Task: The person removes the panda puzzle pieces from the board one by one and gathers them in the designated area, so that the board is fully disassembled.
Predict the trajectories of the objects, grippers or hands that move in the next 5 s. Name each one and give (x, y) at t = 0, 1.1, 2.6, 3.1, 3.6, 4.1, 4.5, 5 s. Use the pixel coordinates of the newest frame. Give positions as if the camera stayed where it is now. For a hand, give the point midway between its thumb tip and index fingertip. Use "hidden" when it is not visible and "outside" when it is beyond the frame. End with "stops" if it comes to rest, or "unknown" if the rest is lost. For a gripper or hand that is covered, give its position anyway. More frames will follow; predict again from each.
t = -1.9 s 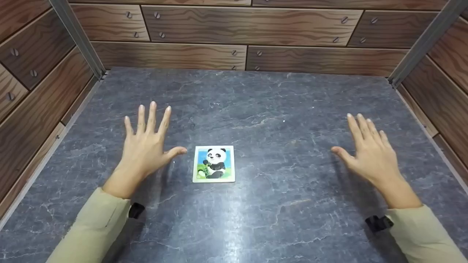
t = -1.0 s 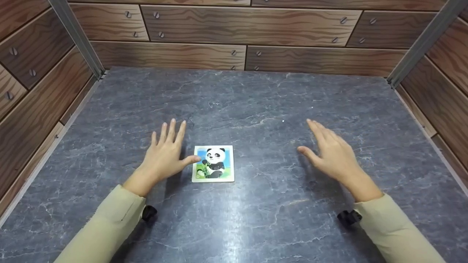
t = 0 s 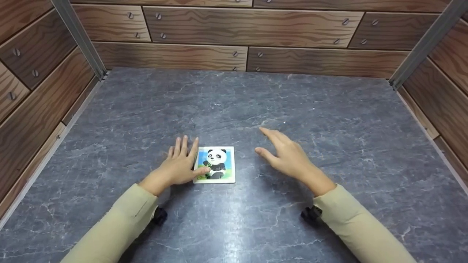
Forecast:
right hand: (263, 141) (226, 149) (212, 151) (213, 152) (214, 152) (214, 151) (214, 152) (222, 149)

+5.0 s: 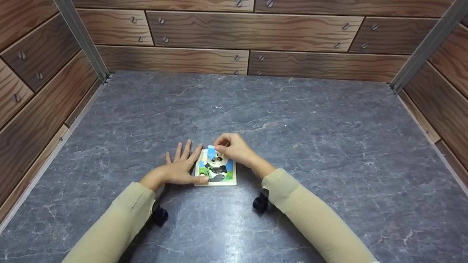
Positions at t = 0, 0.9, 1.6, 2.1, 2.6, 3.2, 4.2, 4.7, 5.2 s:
blue corner puzzle piece: (211, 152) (245, 148) (260, 142) stops
right hand: (223, 151) (255, 147) (271, 141) (270, 140) (270, 139) (256, 141) (230, 150) (225, 155) (223, 157)

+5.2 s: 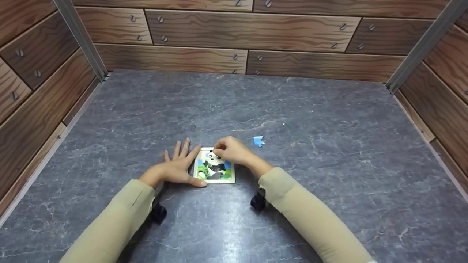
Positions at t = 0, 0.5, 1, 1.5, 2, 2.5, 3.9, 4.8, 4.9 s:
panda face puzzle piece: (214, 156) (214, 156) (213, 155) (214, 155) (214, 156) (214, 155) (214, 155) (230, 146) (236, 146)
right hand: (221, 155) (221, 155) (221, 153) (222, 153) (222, 153) (224, 153) (225, 155) (242, 148) (247, 148)

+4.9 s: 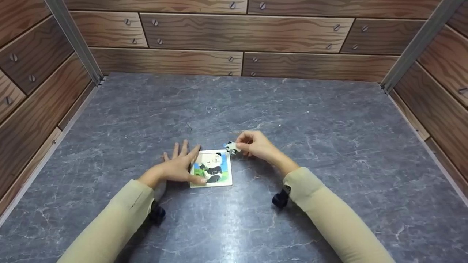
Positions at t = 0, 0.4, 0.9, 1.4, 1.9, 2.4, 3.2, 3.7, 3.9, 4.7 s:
panda face puzzle piece: (232, 148) (250, 145) (268, 142) (278, 141) stops
right hand: (243, 149) (260, 146) (279, 143) (288, 141) (288, 142) (284, 140) (247, 150) (232, 154) (228, 156) (228, 160)

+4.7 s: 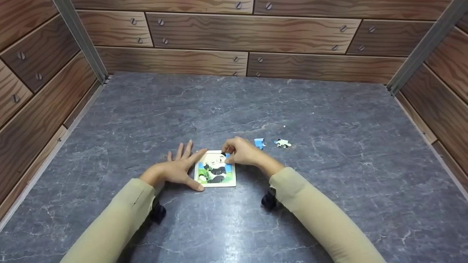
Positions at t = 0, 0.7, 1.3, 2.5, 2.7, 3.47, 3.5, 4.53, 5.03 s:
blue puzzle piece with panda ear: (226, 158) (227, 158) (226, 158) (237, 155) (241, 155) (262, 150) (265, 150) (296, 147) (308, 145)
right hand: (232, 161) (232, 163) (232, 161) (241, 157) (246, 155) (268, 150) (269, 150) (300, 146) (310, 143)

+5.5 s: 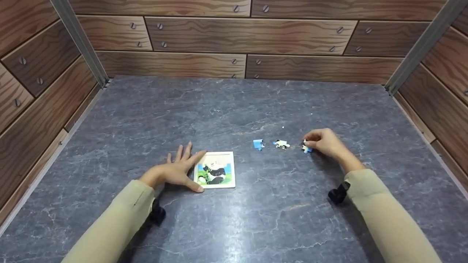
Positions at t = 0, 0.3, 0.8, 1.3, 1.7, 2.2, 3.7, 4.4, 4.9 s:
right hand: (309, 145) (309, 144) (309, 143) (302, 144) (293, 146) (278, 149) (225, 163) (215, 167) (214, 167)

